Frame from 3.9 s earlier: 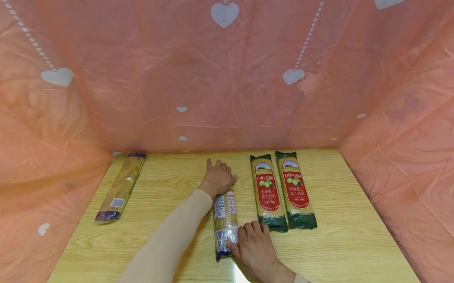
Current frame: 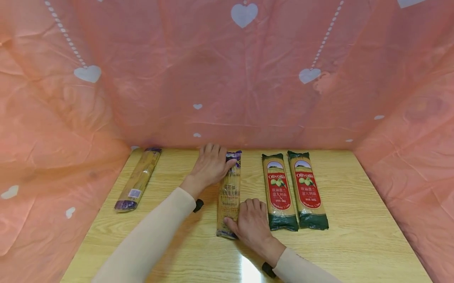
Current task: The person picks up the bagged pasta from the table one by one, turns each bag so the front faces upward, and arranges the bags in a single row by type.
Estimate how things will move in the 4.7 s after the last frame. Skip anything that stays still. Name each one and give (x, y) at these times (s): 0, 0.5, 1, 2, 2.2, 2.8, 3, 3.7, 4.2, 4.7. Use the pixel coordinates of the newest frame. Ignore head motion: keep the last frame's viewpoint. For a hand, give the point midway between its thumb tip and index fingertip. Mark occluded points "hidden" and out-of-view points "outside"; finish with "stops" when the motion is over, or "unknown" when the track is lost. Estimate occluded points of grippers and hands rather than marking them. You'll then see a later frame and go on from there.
clear pasta bag with purple ends and gold print: (228, 193) (240, 185) (248, 185) stops
left hand: (227, 158) (235, 151) (245, 151) (244, 164) (243, 169) (243, 186) (244, 186) (245, 188) (233, 182) (174, 168)
right hand: (231, 217) (243, 206) (251, 205) (251, 202) (248, 204) (246, 213) (246, 212) unknown

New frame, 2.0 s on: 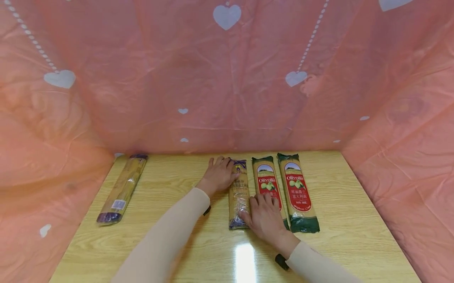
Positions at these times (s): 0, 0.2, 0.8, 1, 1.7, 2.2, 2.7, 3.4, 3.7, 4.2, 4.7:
La Sicilia spaghetti bag with purple label: (123, 189) (123, 189) (123, 189) (123, 189) (123, 189) (123, 189) (123, 189) (123, 188) (125, 188) (133, 189) (145, 195)
left hand: (234, 168) (232, 174) (233, 192) (234, 191) (235, 193) (223, 188) (160, 175) (123, 188) (129, 190) (140, 195) (157, 199)
right hand: (242, 208) (239, 210) (236, 219) (237, 218) unknown

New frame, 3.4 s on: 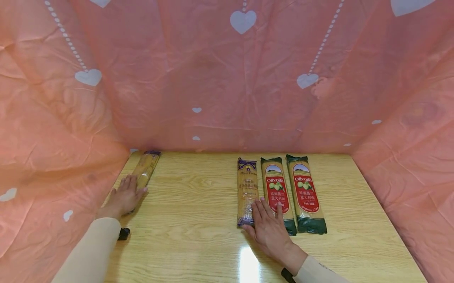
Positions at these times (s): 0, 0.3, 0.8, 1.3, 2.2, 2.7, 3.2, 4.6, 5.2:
La Sicilia spaghetti bag with purple label: (138, 181) (140, 182) (147, 183) (158, 188) (201, 202) (209, 212) (208, 213) (208, 212) (207, 205)
left hand: (138, 181) (143, 183) (153, 189) (169, 193) (212, 213) (216, 224) (208, 198) (214, 173) (209, 165)
right hand: (246, 215) (246, 214) (246, 214) (246, 214) (246, 213) (245, 212) (227, 227) (210, 243) (212, 240)

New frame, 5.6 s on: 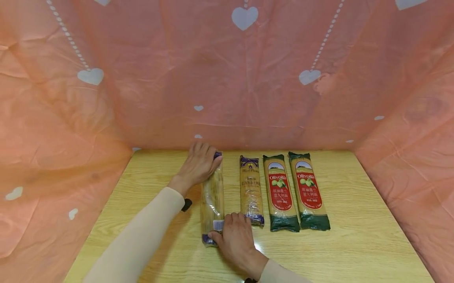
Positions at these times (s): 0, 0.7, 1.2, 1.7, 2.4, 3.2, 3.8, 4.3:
La Sicilia spaghetti bag with purple label: (212, 197) (221, 187) (221, 188) (221, 188) (216, 190) (215, 190) (215, 184) (221, 184)
left hand: (214, 157) (211, 146) (215, 151) (217, 153) (209, 157) (210, 153) (209, 150) (219, 149)
right hand: (215, 231) (225, 216) (220, 214) (215, 220) (228, 218) (219, 215) (219, 206) (224, 200)

